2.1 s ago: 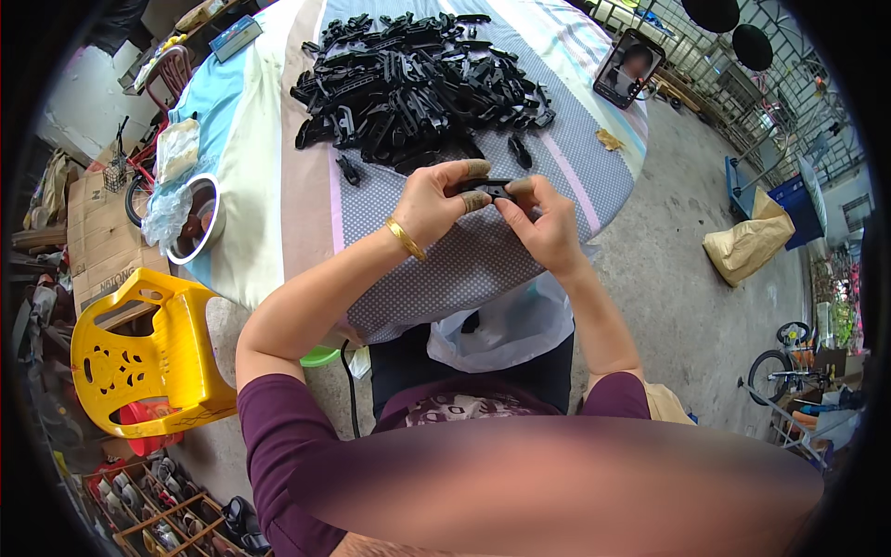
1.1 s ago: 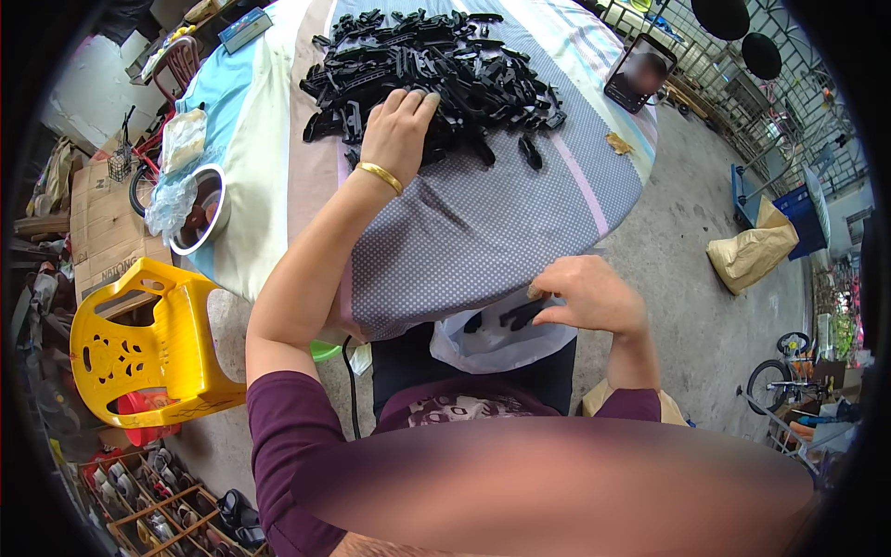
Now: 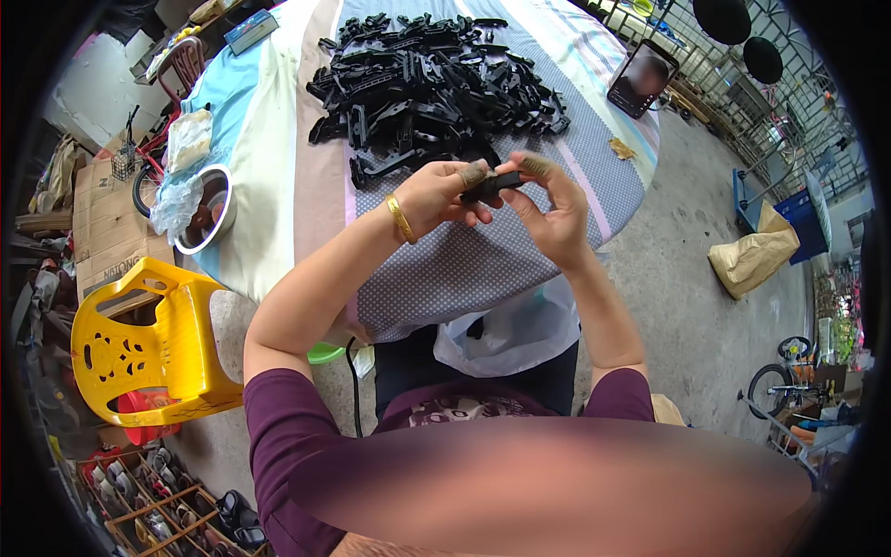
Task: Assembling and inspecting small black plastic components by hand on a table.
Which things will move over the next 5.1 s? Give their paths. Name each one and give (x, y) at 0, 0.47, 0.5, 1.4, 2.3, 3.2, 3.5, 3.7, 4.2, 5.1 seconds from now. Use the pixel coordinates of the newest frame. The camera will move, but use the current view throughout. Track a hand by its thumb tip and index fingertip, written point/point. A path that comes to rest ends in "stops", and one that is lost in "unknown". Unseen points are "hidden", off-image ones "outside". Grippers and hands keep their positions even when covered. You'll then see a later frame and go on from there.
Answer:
black plastic clip: (491, 185) (502, 197) (502, 197) (521, 303) hidden hidden hidden hidden hidden hidden
black plastic clip: hidden hidden hidden hidden (472, 163) (473, 164) (486, 178) (493, 199) hidden hidden
left hand: (481, 164)/(493, 183) (491, 202)/(499, 189) (491, 204)/(498, 189) (389, 170)/(380, 142) (463, 149)/(480, 155) (463, 181)/(467, 156) (468, 191)/(474, 170) (485, 217)/(487, 185) (433, 153)/(440, 118) (402, 101)/(409, 87)
right hand: (508, 190)/(516, 149) (504, 210)/(504, 191) (504, 212)/(504, 192) (531, 278)/(521, 258) (486, 170)/(486, 156) (485, 179)/(488, 147) (492, 202)/(492, 164) (507, 218)/(508, 195) (536, 194)/(533, 181) (449, 92)/(444, 68)

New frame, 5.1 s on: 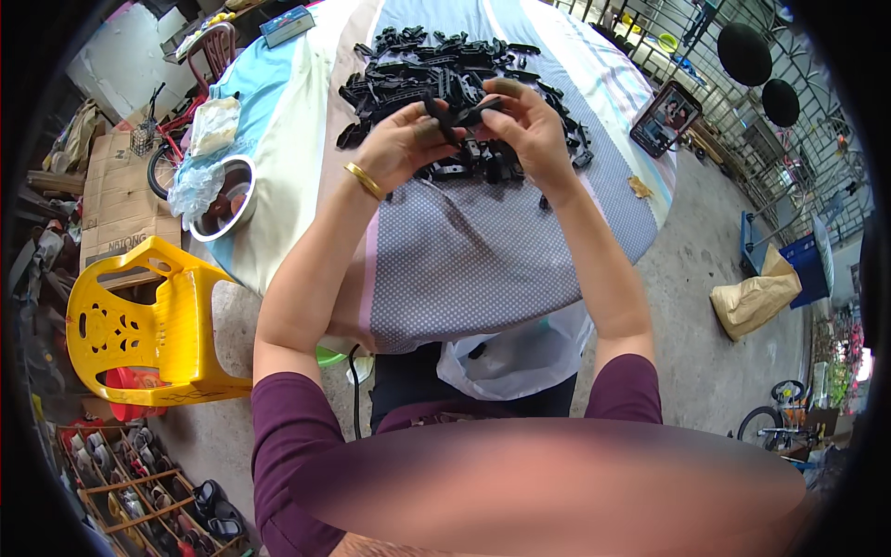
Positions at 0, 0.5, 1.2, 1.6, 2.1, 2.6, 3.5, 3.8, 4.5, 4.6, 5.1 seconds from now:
black plastic clip: (473, 114) (461, 138) (478, 168) (470, 247) stops
black plastic clip: hidden hidden hidden hidden (451, 186) (465, 148) (488, 151) (497, 151) (511, 244) stops
black plastic clip: hidden hidden hidden hidden hidden hidden hidden hidden (491, 193) (494, 187) (493, 174)
left hand: (434, 119)/(443, 106) (450, 141)/(452, 122) (466, 149)/(471, 129) (455, 156)/(478, 136) (454, 147)/(475, 125) (454, 123)/(457, 129) (461, 165)/(474, 113) (478, 165)/(491, 134) (496, 208)/(504, 180) (484, 189)/(488, 173) (475, 163)/(485, 173)
right hand: (483, 116)/(480, 92) (474, 152)/(476, 132) (491, 191)/(480, 173) (454, 188)/(454, 178) (460, 197)/(459, 179) (468, 158)/(466, 140) (481, 172)/(477, 135) (491, 170)/(486, 137) (512, 194)/(513, 184) (551, 151)/(560, 150) (517, 180)/(510, 165)

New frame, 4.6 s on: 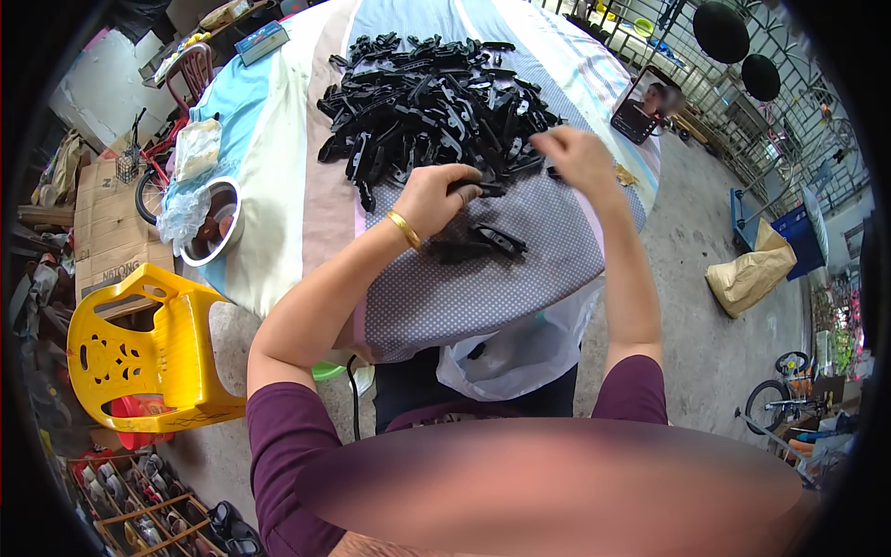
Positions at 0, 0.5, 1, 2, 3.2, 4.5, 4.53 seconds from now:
black plastic clip: (482, 188) (479, 175) (489, 172) (502, 236) stops
black plastic clip: hidden hidden hidden (519, 123) (453, 155) (499, 220) (499, 220)
left hand: (471, 190)/(475, 174) (461, 165)/(471, 174) (480, 184)/(484, 162) (469, 186)/(486, 175) (452, 140)/(455, 149) (492, 168)/(505, 159) (490, 168)/(502, 160)
right hand: (536, 147)/(545, 146) (504, 179)/(495, 165) (493, 178)/(496, 151) (512, 136)/(511, 123) (461, 157)/(470, 149) (563, 123)/(568, 117) (561, 118)/(566, 111)

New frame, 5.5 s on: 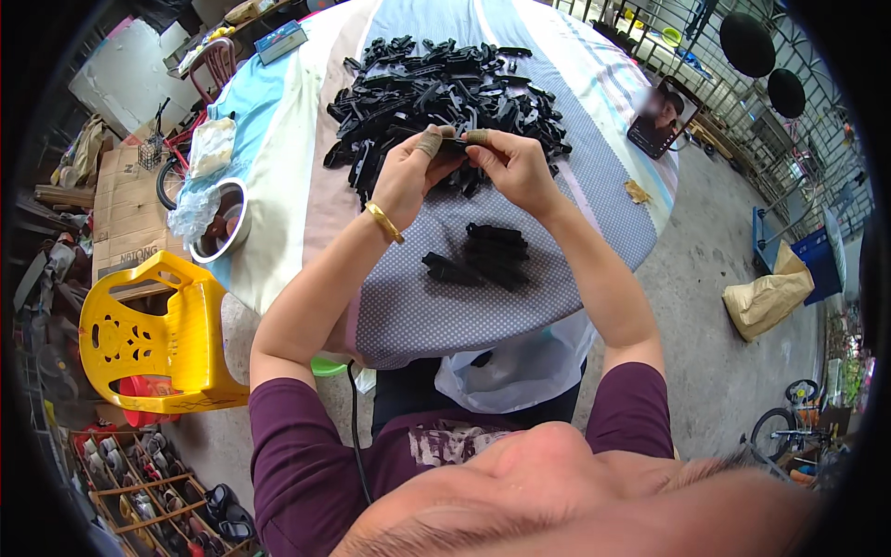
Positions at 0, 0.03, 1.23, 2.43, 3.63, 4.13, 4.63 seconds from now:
black plastic clip: (452, 146) (452, 147) (509, 235) (509, 235) hidden hidden hidden
black plastic clip: hidden hidden (563, 136) (475, 150) (514, 223) stops
black plastic clip: hidden hidden hidden hidden hidden (496, 138) (464, 152)
left hand: (431, 126)/(452, 133) (434, 129)/(453, 133) (528, 210)/(519, 210) (442, 133)/(463, 140) (500, 196)/(511, 187) (467, 139)/(476, 125) (457, 141)/(460, 144)
right hand: (467, 153)/(463, 139) (467, 154)/(463, 140) (568, 144)/(560, 131) (473, 159)/(478, 138) (555, 163)/(543, 150) (522, 160)/(519, 148) (475, 167)/(469, 139)

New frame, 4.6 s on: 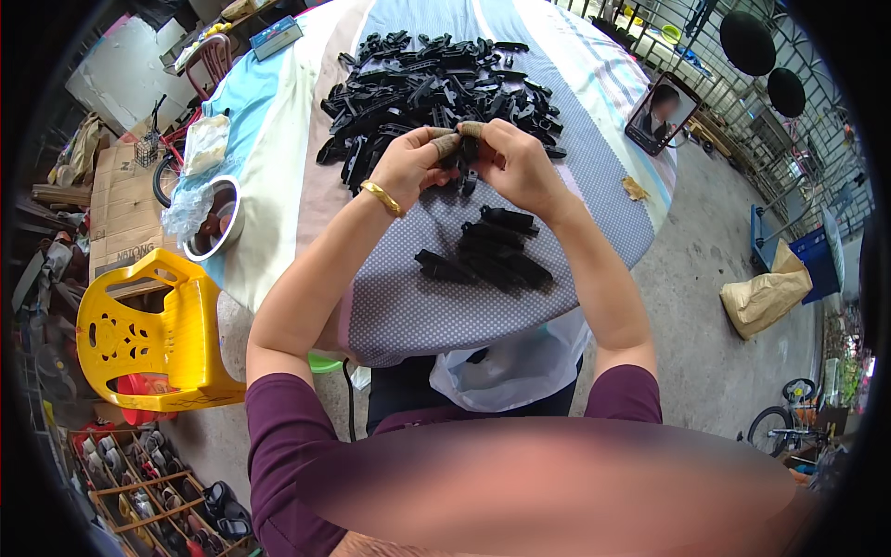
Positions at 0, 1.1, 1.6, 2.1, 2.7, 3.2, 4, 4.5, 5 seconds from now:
black plastic clip: (461, 148) (461, 142) (477, 152) (483, 220) (520, 247) stops
black plastic clip: hidden hidden hidden hidden (460, 137) (448, 149) (464, 150) (464, 217) (439, 244)
left hand: (453, 136)/(457, 139) (461, 158)/(458, 135) (459, 162)/(461, 138) (492, 220)/(491, 200) (441, 160)/(436, 126) (460, 163)/(448, 134) (462, 159)/(464, 129) (477, 213)/(485, 198) (454, 183)/(452, 173)
right hand: (472, 162)/(466, 134) (476, 162)/(475, 125) (476, 167)/(474, 132) (515, 148)/(511, 136) (489, 143)/(478, 129) (470, 145)/(461, 145) (471, 175)/(467, 138) (486, 166)/(478, 159) (491, 167)/(491, 151)

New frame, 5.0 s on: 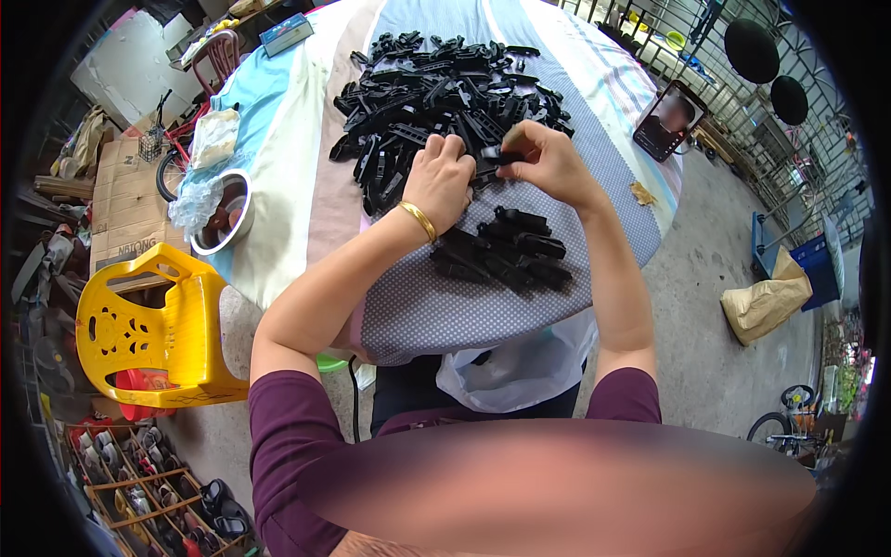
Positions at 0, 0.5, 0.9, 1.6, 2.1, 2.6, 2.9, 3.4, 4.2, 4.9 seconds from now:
black plastic clip: (501, 156) (485, 159) (472, 154) (497, 200) (475, 228) stops
black plastic clip: hidden hidden hidden hidden (496, 145) (471, 142) (466, 141) (483, 145) (501, 217) (501, 217)
black plastic clip: hidden hidden hidden hidden hidden hidden hidden hidden (550, 154) (473, 157)
left hand: (464, 183)/(463, 174) (454, 161)/(469, 141) (473, 160)/(475, 139) (492, 207)/(503, 185) (456, 155)/(476, 139) (467, 149)/(472, 131) (464, 148)/(466, 131) (476, 156)/(479, 126) (437, 169)/(424, 156) (461, 137)/(472, 148)
right hand: (502, 169)/(503, 153) (497, 165)/(485, 148) (487, 166)/(481, 142) (514, 140)/(506, 132) (508, 159)/(505, 142) (490, 136)/(490, 136) (481, 147)/(487, 139) (486, 169)/(487, 140) (549, 167)/(552, 153) (480, 170)/(479, 152)

